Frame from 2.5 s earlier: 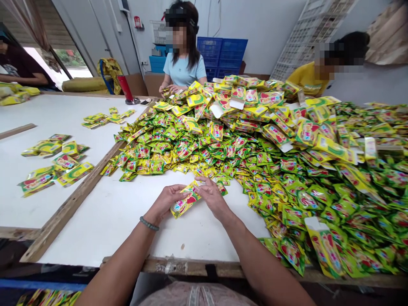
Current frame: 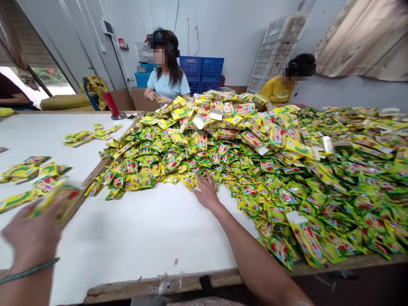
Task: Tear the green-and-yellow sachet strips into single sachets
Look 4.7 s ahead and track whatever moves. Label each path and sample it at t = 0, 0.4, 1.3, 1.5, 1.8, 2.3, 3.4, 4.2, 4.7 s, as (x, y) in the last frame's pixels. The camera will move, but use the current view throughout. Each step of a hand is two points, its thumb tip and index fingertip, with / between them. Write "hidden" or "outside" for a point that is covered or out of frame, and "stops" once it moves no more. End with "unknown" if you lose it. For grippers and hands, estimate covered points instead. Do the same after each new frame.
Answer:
yellow carton with red print: (83, 210) (32, 216) (32, 216) (32, 216) (32, 216) (32, 216) hidden hidden hidden
yellow carton with red print: (201, 139) (201, 139) (201, 139) (201, 139) (201, 139) (201, 139) (188, 174) (180, 202) (182, 201)
small green sachet: hidden hidden (193, 194) (187, 196) (186, 199) (196, 193) (182, 221) stops
small yellow sachet: hidden hidden (207, 183) (201, 189) (198, 196) (202, 185) (209, 179) (197, 192) (198, 192)
right hand: (194, 188)/(195, 175) (191, 195)/(184, 191) (208, 183)/(207, 176) (201, 187)/(200, 181) (197, 192)/(193, 188) (200, 186)/(198, 181) (209, 177)/(208, 177) (196, 190)/(196, 191) (198, 191)/(201, 195)

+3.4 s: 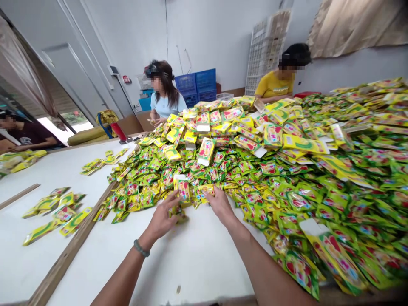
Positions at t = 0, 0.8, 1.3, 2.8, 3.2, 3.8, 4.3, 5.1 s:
yellow carton with red print: (183, 190) (177, 221) (177, 220) (154, 243) (60, 246) hidden hidden hidden
small green sachet: (180, 216) (180, 216) (180, 216) (180, 216) (180, 216) (175, 226) (175, 225) (181, 232)
small yellow sachet: (205, 192) (195, 207) (196, 207) hidden hidden hidden hidden hidden
small yellow sachet: hidden hidden hidden hidden (191, 201) (193, 206) (186, 218) (186, 217)
left hand: (178, 211)/(185, 197) (173, 214)/(173, 209) (173, 216)/(175, 209) (159, 227)/(161, 219) (143, 221)/(136, 222) (179, 223)/(178, 220) (173, 220)/(174, 217) (181, 224)/(185, 225)
right hand: (204, 190)/(205, 190) (193, 205)/(195, 206) (195, 206)/(199, 210) (183, 216)/(181, 209) (198, 205)/(193, 204) (191, 206)/(191, 202) (182, 218)/(186, 218) (187, 222)/(188, 219)

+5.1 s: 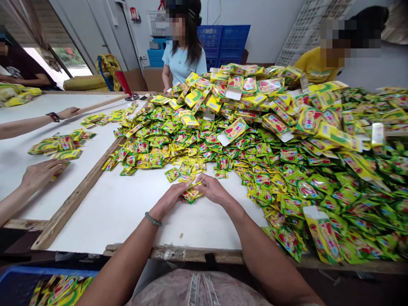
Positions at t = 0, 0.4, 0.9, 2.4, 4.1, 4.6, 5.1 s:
yellow carton with red print: (233, 131) (233, 131) (233, 131) (190, 189) (176, 193) hidden hidden
small green sachet: (191, 194) (194, 193) (211, 174) (204, 175) hidden hidden hidden
small yellow sachet: (196, 182) (191, 182) (214, 171) (209, 172) hidden hidden hidden
left hand: (193, 187)/(194, 189) (197, 194)/(197, 183) (210, 153)/(210, 142) (193, 182)/(188, 183) (182, 187)/(180, 185) (141, 157)/(127, 148) (189, 189)/(183, 174)
right hand: (196, 187)/(197, 185) (193, 183)/(191, 182) (207, 173)/(207, 172) (203, 172)/(204, 167) (194, 179)/(196, 167) (198, 176)/(196, 176) (300, 221)/(324, 206)

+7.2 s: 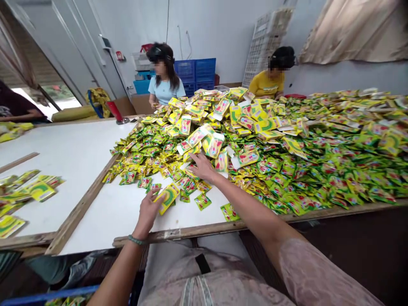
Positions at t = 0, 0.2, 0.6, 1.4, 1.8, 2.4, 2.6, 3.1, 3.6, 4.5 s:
yellow carton with red print: (167, 197) (172, 201) (178, 197) (176, 192) (183, 196) (183, 197) (181, 198) (182, 205) (185, 208) (185, 209)
yellow carton with green arc: hidden (194, 177) (191, 173) (188, 172) stops
small green sachet: (203, 201) (203, 201) (203, 201) (203, 201) (203, 201) (202, 201) (200, 203) (199, 193) (195, 196) hidden
left hand: (165, 194)/(161, 190) (169, 194)/(169, 192) (177, 204)/(177, 195) (175, 185)/(178, 182) (183, 188)/(184, 183) (186, 191)/(182, 186) (186, 191)/(182, 186) (185, 195)/(188, 190) (188, 198)/(190, 193) (191, 199)/(192, 193)
right hand: (189, 168)/(189, 154) (205, 185)/(199, 169) (203, 182)/(194, 172) (186, 173)/(187, 170) (191, 182)/(193, 183) (200, 201)/(204, 194) (200, 205)/(204, 197) (196, 191)/(195, 191) (193, 194)/(194, 185) (196, 195)/(191, 181)

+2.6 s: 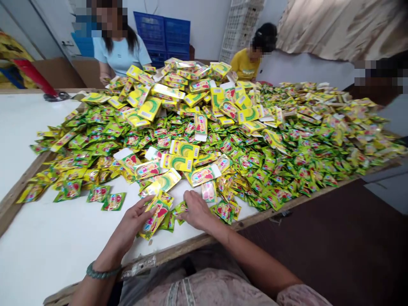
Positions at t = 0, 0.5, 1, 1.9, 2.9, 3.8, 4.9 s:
yellow carton with red print: (155, 216) (156, 224) (160, 225) (159, 227) hidden hidden hidden
yellow carton with red print: (202, 176) (202, 176) (202, 176) (202, 176) (194, 182) (177, 196) (157, 224)
left hand: (160, 207)/(156, 194) (160, 214)/(164, 201) (164, 216)/(166, 205) (168, 218)/(169, 206) unknown
right hand: (180, 215)/(185, 204) (175, 202)/(174, 201) (171, 207)/(171, 193) (175, 210)/(168, 190) (201, 188)/(198, 172) (215, 187)/(215, 188) (177, 200)/(177, 195)

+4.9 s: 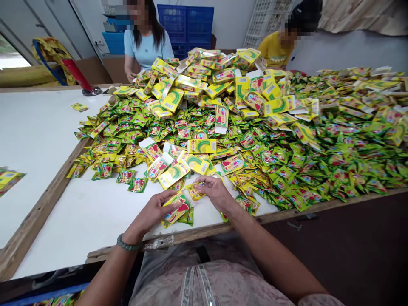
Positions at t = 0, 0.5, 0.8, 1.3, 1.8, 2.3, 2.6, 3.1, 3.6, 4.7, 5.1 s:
yellow carton with red print: (177, 207) (174, 213) (170, 208) (160, 210) (166, 213) (168, 211) (170, 211) (169, 215) hidden hidden hidden
yellow carton with red print: (220, 184) (220, 184) (220, 184) (220, 184) (220, 184) (220, 184) (220, 184) (220, 184) (200, 190) (192, 204) (193, 205)
small yellow sachet: (196, 190) (188, 196) hidden hidden hidden hidden hidden hidden hidden hidden hidden
small green sachet: (187, 217) (187, 217) (187, 217) (188, 210) (185, 193) (184, 195) hidden hidden hidden hidden hidden
left hand: (181, 204)/(183, 193) (176, 204)/(180, 191) (173, 202)/(174, 188) (165, 201)/(164, 188) (171, 204)/(173, 190) (172, 205)/(176, 190) (178, 203)/(179, 191) (178, 203)/(177, 194) (154, 194)/(142, 170) (193, 198)/(195, 193) (194, 198)/(197, 193)
right hand: (194, 188)/(194, 184) (184, 195)/(184, 194) (184, 190)/(184, 184) (185, 210)/(190, 206) (187, 192)/(188, 189) (186, 190)/(180, 190) (183, 194)/(182, 183) (174, 201)/(172, 183) (203, 200)/(202, 180) (212, 187)/(208, 187) (209, 186)/(204, 187)

